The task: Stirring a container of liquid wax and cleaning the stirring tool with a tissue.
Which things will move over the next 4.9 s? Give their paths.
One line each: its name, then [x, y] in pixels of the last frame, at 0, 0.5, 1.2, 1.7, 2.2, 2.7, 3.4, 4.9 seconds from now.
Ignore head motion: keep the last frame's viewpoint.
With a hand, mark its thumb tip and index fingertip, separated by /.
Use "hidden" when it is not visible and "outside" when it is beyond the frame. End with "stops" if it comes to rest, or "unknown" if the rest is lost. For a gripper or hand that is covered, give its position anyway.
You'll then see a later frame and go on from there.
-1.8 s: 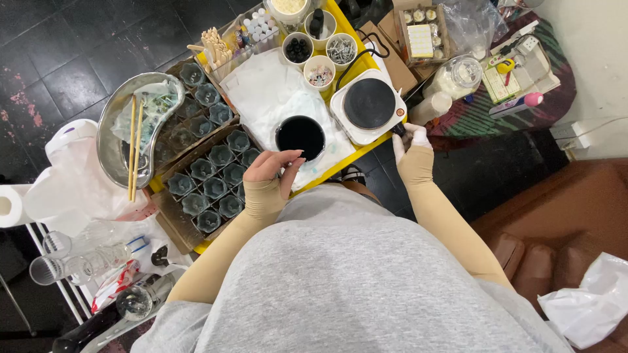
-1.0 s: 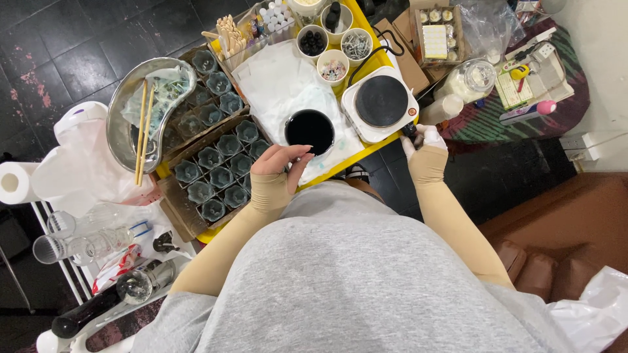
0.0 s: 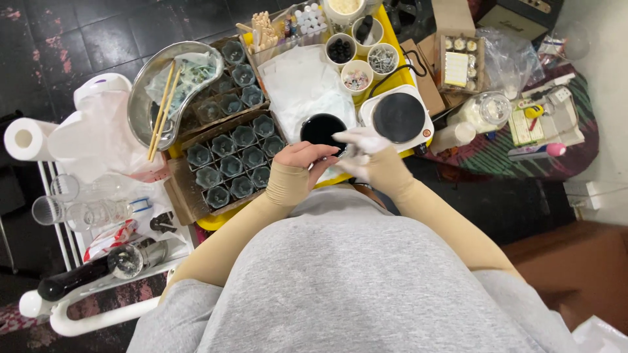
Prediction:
thin metal stirring spoon: [339, 147] [341, 134] [340, 128] [345, 121] [336, 131] [338, 140] [346, 127] [354, 148]
left hand: [334, 161]/[333, 150] [314, 178]/[304, 158] [305, 179]/[295, 169] [302, 175]/[298, 166] [313, 184]/[309, 167] [311, 179]/[307, 160] stops
right hand: [341, 156]/[342, 136] [338, 137]/[335, 130] [335, 132]/[331, 126] [343, 131]/[340, 128] [331, 139]/[328, 135] [331, 146]/[326, 144] [342, 132]/[338, 130] [354, 148]/[347, 146]

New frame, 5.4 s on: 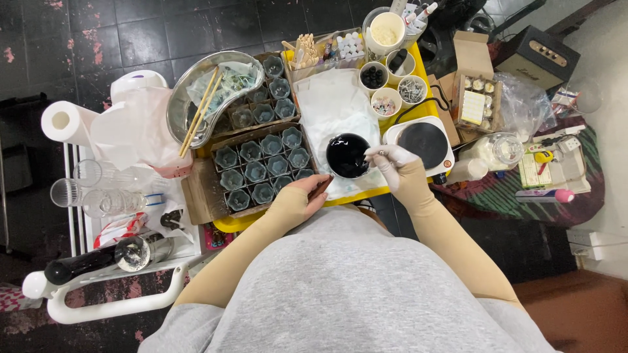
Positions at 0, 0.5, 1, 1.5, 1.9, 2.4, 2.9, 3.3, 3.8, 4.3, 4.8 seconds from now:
thin metal stirring spoon: [374, 158] [377, 150] [373, 145] [368, 147] [369, 146] [383, 156] [388, 157] [394, 153] [395, 153] [382, 161] [394, 148]
right hand: [375, 158]/[368, 152] [373, 153]/[367, 143] [371, 149]/[365, 139] [362, 151]/[357, 143] [371, 147]/[362, 145] [407, 167]/[408, 163] [425, 161]/[428, 155] [427, 160]/[429, 155] [427, 160]/[429, 155] [412, 159]/[414, 155] [433, 153]/[438, 146]

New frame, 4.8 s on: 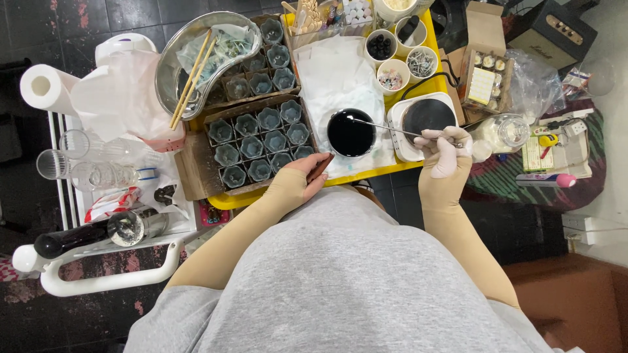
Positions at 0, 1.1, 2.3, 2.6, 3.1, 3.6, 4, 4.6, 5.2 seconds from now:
thin metal stirring spoon: [400, 131] [377, 156] [371, 127] [372, 120] [375, 109] [379, 131] [383, 145] [376, 145] [386, 139]
left hand: [326, 177]/[327, 156] [327, 177]/[329, 155] [328, 180]/[329, 157] [325, 179]/[321, 170] [324, 178]/[327, 154] stops
right hand: [442, 138]/[448, 131] [382, 156]/[377, 150] [366, 126]/[359, 118] [319, 166]/[312, 162] [365, 103]/[363, 94] [394, 134]/[389, 131] [405, 143]/[400, 138] [389, 147]/[384, 143] [397, 145]/[392, 137]

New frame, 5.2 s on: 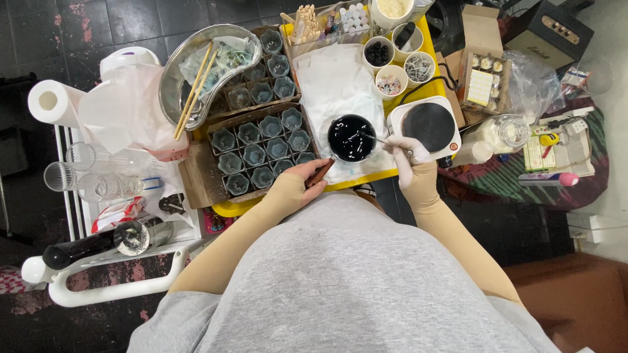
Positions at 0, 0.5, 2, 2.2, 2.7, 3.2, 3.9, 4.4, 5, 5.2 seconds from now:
thin metal stirring spoon: [386, 143] [378, 153] [388, 155] [388, 147] [382, 150] [395, 140] [398, 134] [399, 133] [389, 135] [383, 117]
right hand: [397, 149]/[391, 141] [390, 156]/[383, 149] [401, 152]/[394, 146] [395, 154]/[386, 147] [403, 143]/[401, 135] [416, 138]/[414, 128] [431, 132]/[431, 121] [429, 134]/[428, 124] [415, 127]/[412, 120] [415, 106]/[415, 97]

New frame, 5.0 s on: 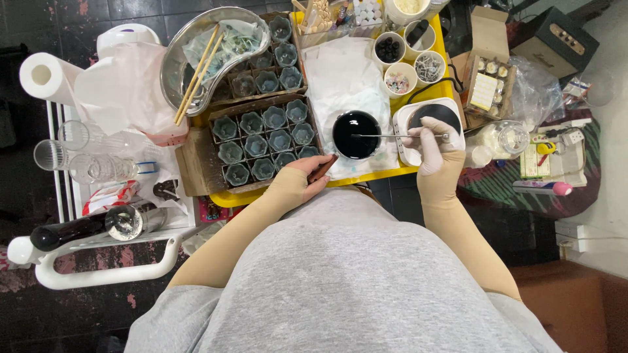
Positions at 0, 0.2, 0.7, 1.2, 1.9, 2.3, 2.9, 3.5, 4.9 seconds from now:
thin metal stirring spoon: [398, 136] [395, 118] [310, 96] [306, 101] [327, 97] [405, 116] [378, 150] [371, 147] [395, 139]
right hand: [426, 130]/[423, 122] [429, 109]/[429, 100] [307, 97]/[299, 90] [301, 104]/[293, 98] [331, 97]/[327, 92] [442, 103]/[441, 93] [386, 148]/[383, 140] [371, 155]/[367, 151] [420, 134]/[414, 125]

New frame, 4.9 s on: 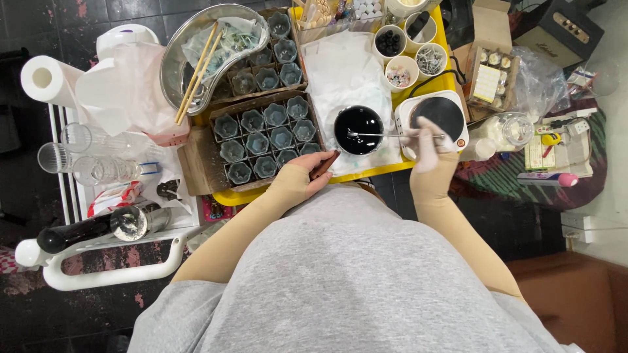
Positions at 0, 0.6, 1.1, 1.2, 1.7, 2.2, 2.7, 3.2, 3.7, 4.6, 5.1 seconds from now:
thin metal stirring spoon: [397, 135] [414, 129] [413, 128] [412, 128] [393, 137] [417, 128] [419, 126] [397, 140] [417, 129] [389, 134] [323, 124]
right hand: [422, 130]/[416, 121] [454, 127]/[446, 118] [448, 127]/[442, 117] [442, 129]/[436, 120] [424, 128]/[416, 121] [460, 125]/[453, 114] [461, 126]/[456, 114] [402, 140]/[398, 132] [452, 127]/[444, 119] [403, 136]/[398, 131] [323, 124]/[315, 120]

